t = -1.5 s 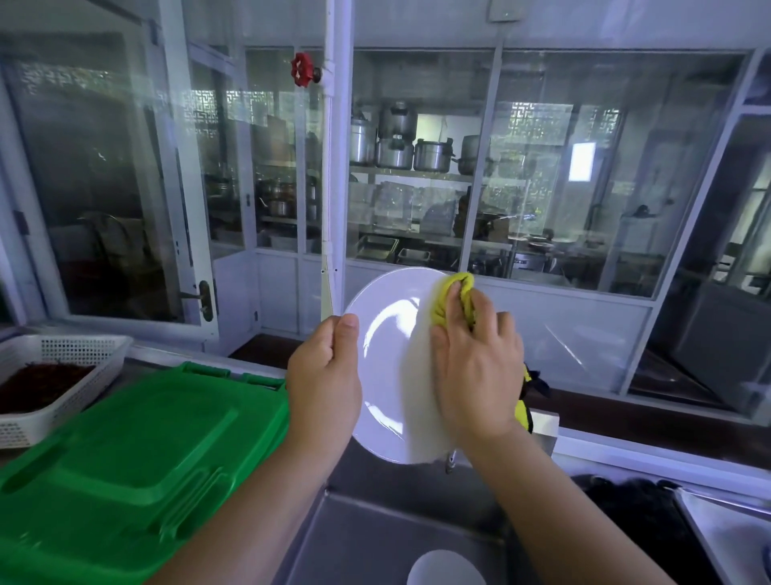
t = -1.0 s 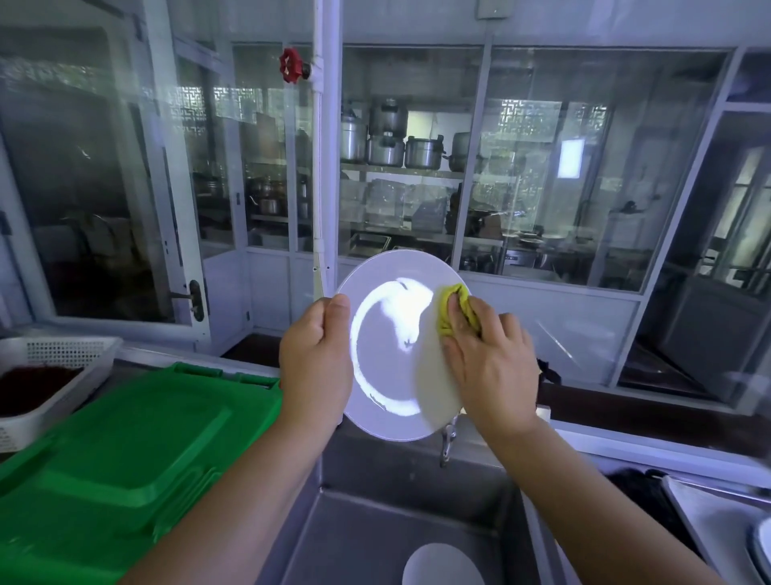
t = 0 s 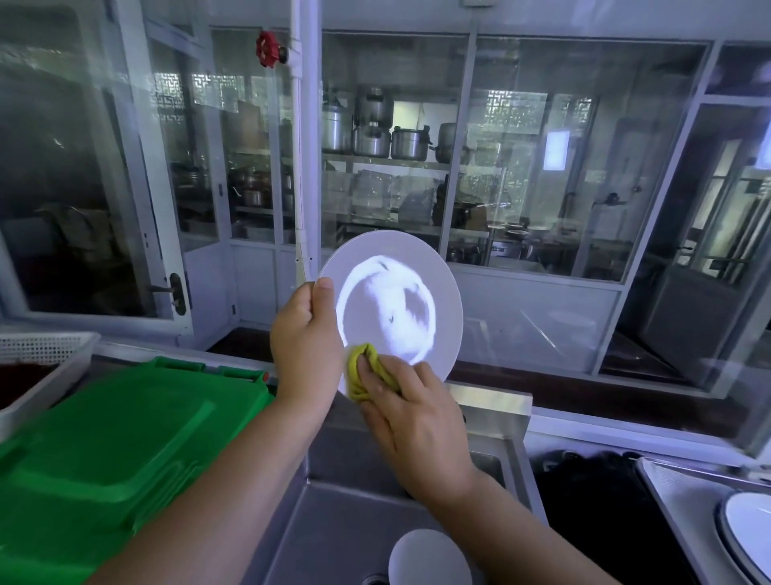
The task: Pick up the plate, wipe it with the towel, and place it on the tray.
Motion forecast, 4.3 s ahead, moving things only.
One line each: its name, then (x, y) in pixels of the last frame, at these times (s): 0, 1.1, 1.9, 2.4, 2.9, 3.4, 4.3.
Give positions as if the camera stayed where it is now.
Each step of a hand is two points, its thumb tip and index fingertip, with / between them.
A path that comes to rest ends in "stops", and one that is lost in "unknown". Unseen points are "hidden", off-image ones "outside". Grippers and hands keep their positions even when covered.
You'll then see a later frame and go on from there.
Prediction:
white plate: (389, 317) (405, 345) (437, 368) (432, 344) (418, 349) (422, 333) (432, 360)
yellow towel with black trim: (367, 372) (458, 375) (471, 285) (496, 354) (485, 320) (394, 358) (405, 319)
left hand: (322, 278)/(328, 322) (344, 322)/(361, 356) (410, 292)/(374, 340) (376, 305)/(357, 346) (365, 286)/(358, 326) (357, 280)/(365, 317) (364, 296)/(372, 344)
right hand: (367, 391)/(361, 358) (462, 308)/(478, 279) (455, 291)/(460, 249) (487, 298)/(515, 255) (463, 327)/(500, 295) (384, 388)/(389, 337) (397, 338)/(405, 298)

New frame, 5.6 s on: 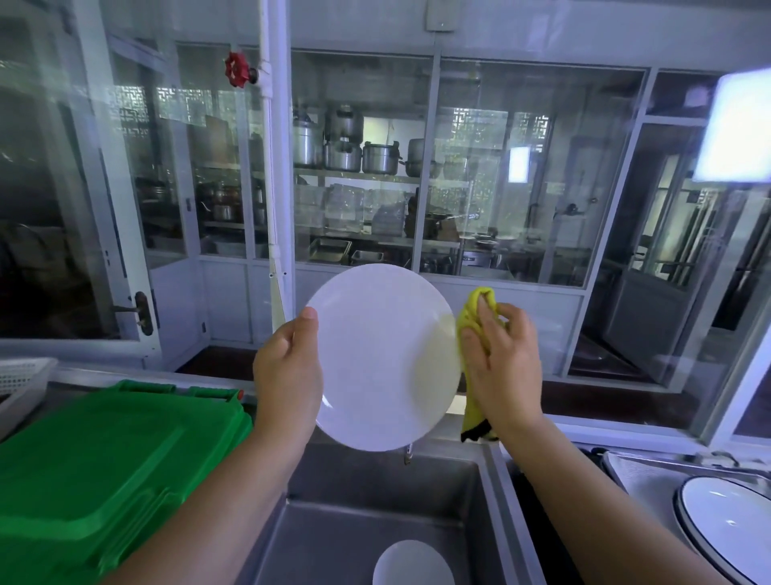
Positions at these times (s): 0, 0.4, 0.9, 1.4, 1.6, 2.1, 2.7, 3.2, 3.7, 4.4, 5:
white plate: (381, 357) (390, 359) (380, 350) (378, 347) (383, 344) (380, 350) (387, 378) (388, 386) (390, 366) (383, 381) (390, 333)
yellow towel with black trim: (475, 350) (477, 433) (412, 361) (412, 379) (425, 311) (426, 326) (426, 313) (442, 381) (437, 384) (450, 385) (427, 398)
left hand: (307, 306)/(334, 331) (312, 304)/(322, 338) (377, 321)/(390, 340) (339, 333)/(347, 352) (345, 334)/(359, 335) (334, 331)/(346, 331) (349, 349)/(362, 348) (367, 372)/(360, 379) (367, 352)/(367, 357) (374, 339)/(361, 358) (348, 310)/(348, 330)
right hand: (469, 322)/(478, 297) (452, 343)/(445, 340) (408, 375)/(406, 344) (408, 374)/(411, 346) (414, 324)/(421, 297) (423, 337)/(418, 310) (417, 326)/(414, 300) (447, 312)/(442, 291) (455, 314)/(450, 294) (433, 331)/(439, 304) (451, 325)/(444, 313)

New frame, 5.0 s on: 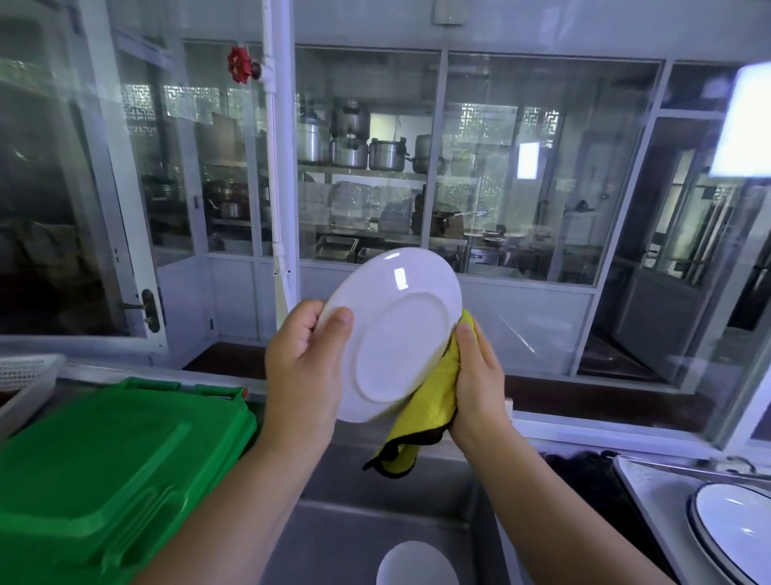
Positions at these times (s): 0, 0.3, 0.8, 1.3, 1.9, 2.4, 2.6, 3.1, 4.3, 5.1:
white plate: (392, 335) (387, 367) (393, 386) (403, 324) (392, 367) (383, 332) (392, 348) (380, 358) (406, 428) outside
yellow towel with black trim: (430, 402) (456, 399) (428, 314) (454, 389) (429, 289) (452, 387) (429, 307) (446, 345) (464, 477) outside
left hand: (346, 312)/(347, 333) (355, 317)/(343, 339) (381, 332)/(358, 364) (342, 311)/(350, 320) (375, 310)/(356, 343) (322, 289)/(335, 306) (343, 300)/(359, 321) (326, 300)/(337, 321) (379, 368)/(369, 411) (743, 480)/(727, 503)
right hand: (456, 326)/(448, 314) (452, 328)/(454, 314) (413, 317)/(413, 283) (476, 307)/(475, 296) (414, 293)/(413, 257) (455, 342)/(474, 306) (414, 319)/(435, 274) (438, 356)/(431, 324) (454, 481)/(483, 435) outside

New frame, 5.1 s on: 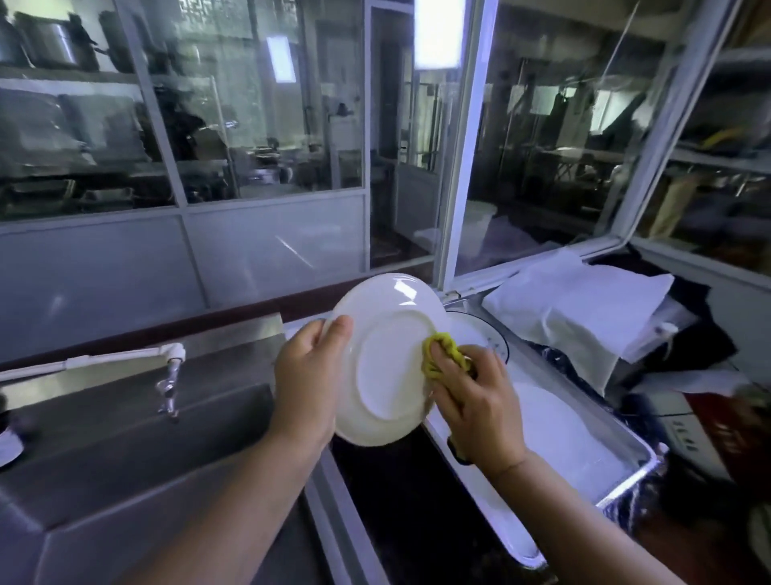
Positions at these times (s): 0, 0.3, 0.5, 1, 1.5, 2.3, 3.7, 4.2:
white plate: (387, 359) (531, 358) (577, 351) (572, 377) (555, 396) (549, 398) (513, 402) hidden
yellow towel with black trim: (442, 359) (605, 369) (653, 386) (670, 413) (643, 412) (605, 408) (435, 419) (227, 424)
left hand: (346, 316)/(349, 338) (495, 344)/(479, 360) (551, 367)/(535, 379) (550, 423)/(561, 414) (537, 449)/(542, 445) (553, 459)/(542, 451) (384, 453)/(387, 459) (188, 523)/(184, 522)
right hand: (439, 371)/(434, 341) (599, 358)/(596, 337) (644, 371)/(643, 351) (660, 392)/(665, 373) (631, 398)/(635, 374) (591, 396)/(588, 377) (437, 434)/(429, 410) (220, 429)/(223, 408)

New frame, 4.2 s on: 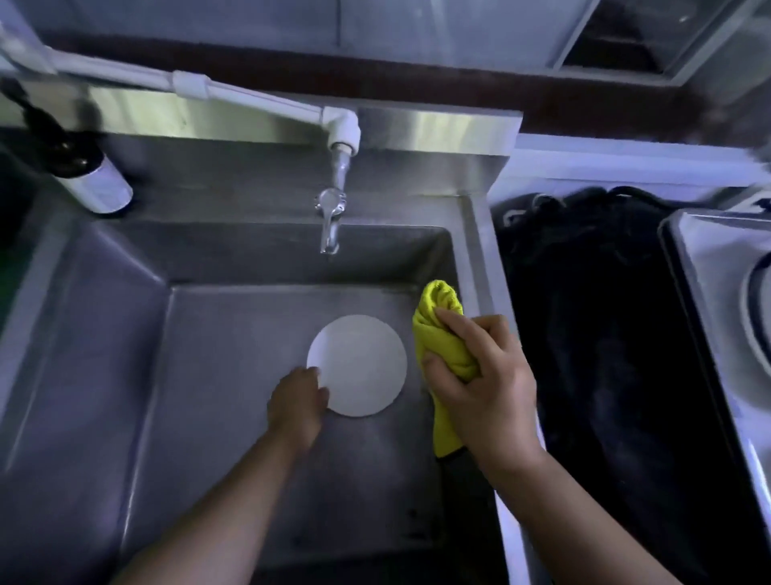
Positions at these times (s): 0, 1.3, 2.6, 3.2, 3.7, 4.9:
white plate: (357, 364) (315, 376) hidden hidden hidden hidden
left hand: (321, 384)/(314, 373) (270, 361)/(280, 374) unknown
right hand: (430, 356)/(437, 310) (413, 352)/(421, 315) unknown

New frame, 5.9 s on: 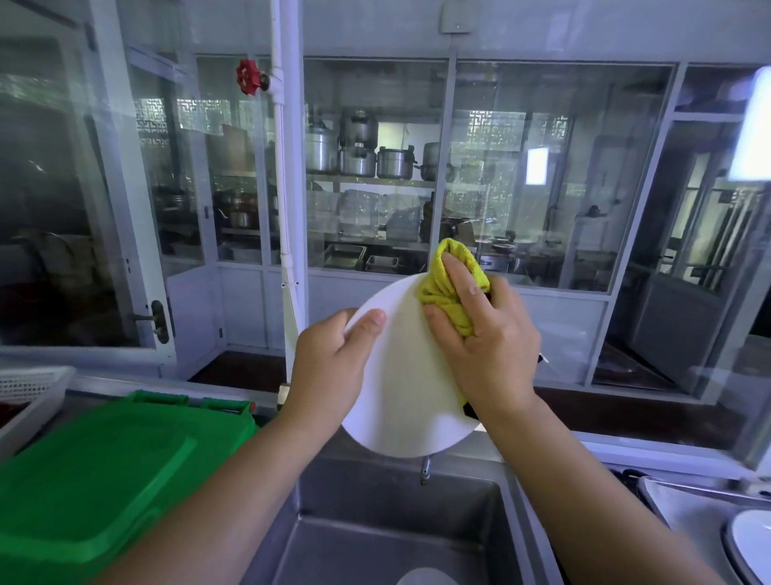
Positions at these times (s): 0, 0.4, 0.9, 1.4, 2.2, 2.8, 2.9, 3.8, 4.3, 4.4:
white plate: (412, 365) (410, 359) (393, 393) (401, 363) (399, 336) (379, 336) (383, 340) (372, 343) (397, 331) (400, 337)
yellow towel with black trim: (453, 287) (481, 359) (453, 324) (459, 316) (415, 352) (486, 377) (476, 391) (424, 378) (438, 362) (440, 334)
left hand: (380, 306)/(358, 348) (368, 334)/(377, 349) (377, 316)/(334, 357) (343, 309)/(335, 359) (330, 291)/(335, 334) (298, 299)/(310, 339) (302, 302)/(310, 347) (401, 321)/(393, 354) (356, 331)/(365, 340) (359, 331)/(365, 342)
right hand: (434, 299)/(451, 252) (468, 326)/(503, 285) (434, 337)/(449, 292) (437, 328)/(467, 292) (405, 369)/(417, 331) (479, 341)/(489, 317) (464, 334)/(468, 323) (428, 368)/(429, 359) (414, 367)/(442, 330) (421, 334)/(444, 301)

